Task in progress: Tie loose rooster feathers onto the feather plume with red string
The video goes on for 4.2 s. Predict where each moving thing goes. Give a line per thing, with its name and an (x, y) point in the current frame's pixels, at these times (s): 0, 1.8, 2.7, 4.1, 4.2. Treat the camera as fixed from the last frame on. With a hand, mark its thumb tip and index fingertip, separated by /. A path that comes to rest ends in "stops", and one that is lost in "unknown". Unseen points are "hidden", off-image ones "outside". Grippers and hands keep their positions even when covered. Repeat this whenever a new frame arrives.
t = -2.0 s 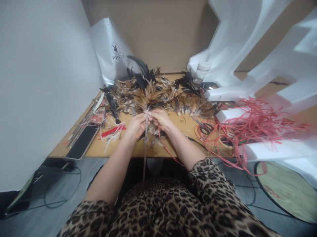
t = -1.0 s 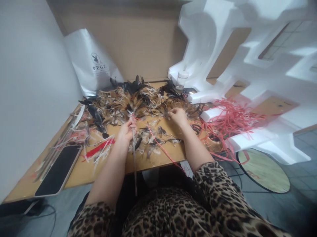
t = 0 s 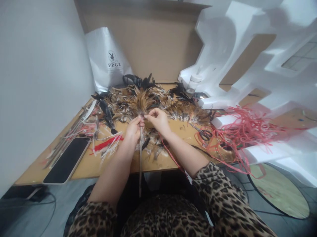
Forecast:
feather plume on a stick: (140, 101) (145, 99) (149, 99) stops
left hand: (142, 117)/(141, 117) (147, 117)/(145, 118) (144, 117)/(144, 111) (150, 112)/(149, 115) (151, 112)/(150, 116)

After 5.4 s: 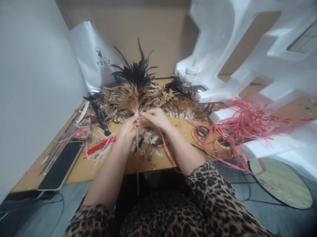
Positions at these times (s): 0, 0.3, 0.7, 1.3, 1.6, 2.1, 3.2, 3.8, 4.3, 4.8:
feather plume on a stick: (136, 97) (135, 98) (135, 99) (137, 101) (138, 102) (140, 101) (138, 102) (153, 138) (147, 136) (125, 104)
length of red string: (166, 148) (162, 147) (162, 147) (162, 147) (162, 147) (162, 147) (165, 154) (184, 154) (181, 139) (166, 140)
small tuft of brown feathers: hidden hidden (168, 106) (147, 109) (143, 113) (142, 114) hidden hidden hidden hidden
left hand: (139, 114)/(139, 115) (136, 115)/(136, 114) (136, 116)/(136, 115) (138, 116)/(138, 115) (140, 116)/(141, 117) (142, 115)/(142, 119) (136, 118)/(136, 117) (130, 143)/(133, 135) (117, 146)/(127, 141) (115, 129)/(116, 132)
right hand: (143, 113)/(144, 118) (170, 112)/(170, 113) (170, 113)/(170, 113) (144, 113)/(148, 115) (139, 116)/(144, 118) (140, 116)/(145, 117) (140, 123)/(138, 126) (138, 124)/(141, 124) (151, 118)/(151, 118) (176, 140)/(171, 138)

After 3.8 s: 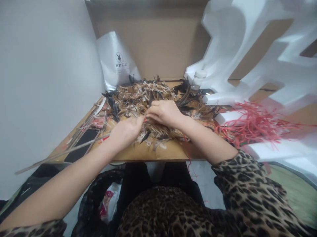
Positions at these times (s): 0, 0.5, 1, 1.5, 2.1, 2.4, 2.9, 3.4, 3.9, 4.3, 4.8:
feather plume on a stick: (159, 127) (154, 125) (139, 96) (148, 97) (148, 97) (156, 96) (157, 93) (153, 97) (147, 94) stops
length of red string: (185, 142) (184, 131) (170, 133) (166, 144) (166, 145) (167, 144) (168, 142) (169, 143) (166, 135) stops
small tuft of brown feathers: hidden hidden hidden hidden hidden hidden hidden hidden hidden (176, 106) (160, 102)
left hand: (140, 130)/(143, 122) (129, 129)/(137, 127) (130, 115)/(129, 119) (148, 114)/(145, 115) (146, 114)/(143, 113) (150, 116)/(151, 112) (154, 109)/(154, 111) (153, 113)/(153, 115) (146, 109)/(145, 111) (143, 111)/(143, 111) (144, 111)/(144, 111)
right hand: (147, 114)/(150, 115) (159, 111)/(159, 112) (179, 132)/(175, 132) (144, 115)/(146, 118) (147, 114)/(148, 117) (149, 112)/(150, 115) (154, 111)/(154, 113) (151, 114)/(153, 115) (171, 110)/(170, 110) (176, 113)/(176, 113) (160, 107)/(162, 107)

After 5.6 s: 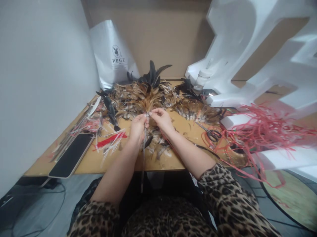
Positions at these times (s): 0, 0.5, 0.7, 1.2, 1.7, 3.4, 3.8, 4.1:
feather plume on a stick: (148, 97) (149, 97) (150, 97) (152, 98) (150, 98) (153, 92) (157, 90) (155, 96)
length of red string: (174, 144) (174, 144) (174, 144) (174, 144) (174, 144) (203, 146) (177, 157) (174, 155)
small tuft of brown feathers: (148, 107) (158, 108) (153, 111) (152, 111) hidden hidden hidden hidden
left hand: (149, 114)/(147, 116) (149, 114)/(148, 116) (150, 114)/(149, 116) (153, 115)/(151, 117) (150, 114)/(148, 115) (130, 120)/(130, 115) (153, 112)/(148, 110) (151, 114)/(148, 112)
right hand: (148, 113)/(151, 114) (157, 110)/(161, 113) (153, 113)/(157, 116) (151, 113)/(155, 115) (151, 115)/(151, 118) (176, 128)/(175, 129) (147, 119)/(145, 118) (148, 113)/(149, 118)

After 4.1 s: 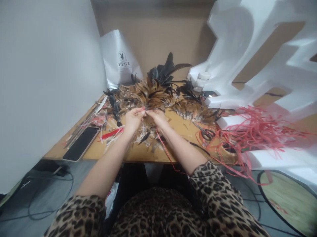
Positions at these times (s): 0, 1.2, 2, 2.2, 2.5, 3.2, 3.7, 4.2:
feather plume on a stick: (151, 95) (157, 93) (149, 99) (148, 99) (146, 99) stops
small tuft of brown and dark feathers: hidden hidden hidden hidden hidden (192, 109) (173, 104) (147, 112)
left hand: (147, 111)/(145, 110) (151, 109)/(152, 111) (148, 113)/(148, 116) (146, 113)/(146, 115) (142, 115)/(143, 115) stops
right hand: (144, 111)/(146, 115) (153, 110)/(154, 112) (148, 116)/(150, 118) (148, 115)/(150, 119) (173, 112)/(173, 114) (191, 116)/(193, 116) (169, 106)/(175, 110) (143, 115)/(147, 117)

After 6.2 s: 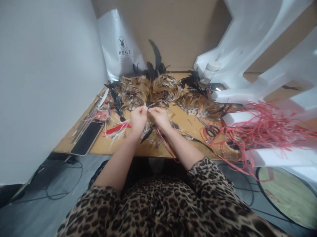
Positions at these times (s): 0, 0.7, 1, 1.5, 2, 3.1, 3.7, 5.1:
feather plume on a stick: (151, 93) (159, 94) (159, 95) (156, 93) (147, 93) (147, 93) (147, 92) (149, 94)
right hand: (148, 110)/(148, 112) (150, 107)/(154, 112) (150, 105)/(156, 115) (150, 107)/(157, 114) (148, 110)/(149, 115) (147, 111)/(148, 115) (147, 111)/(150, 114) (147, 114)/(147, 115)

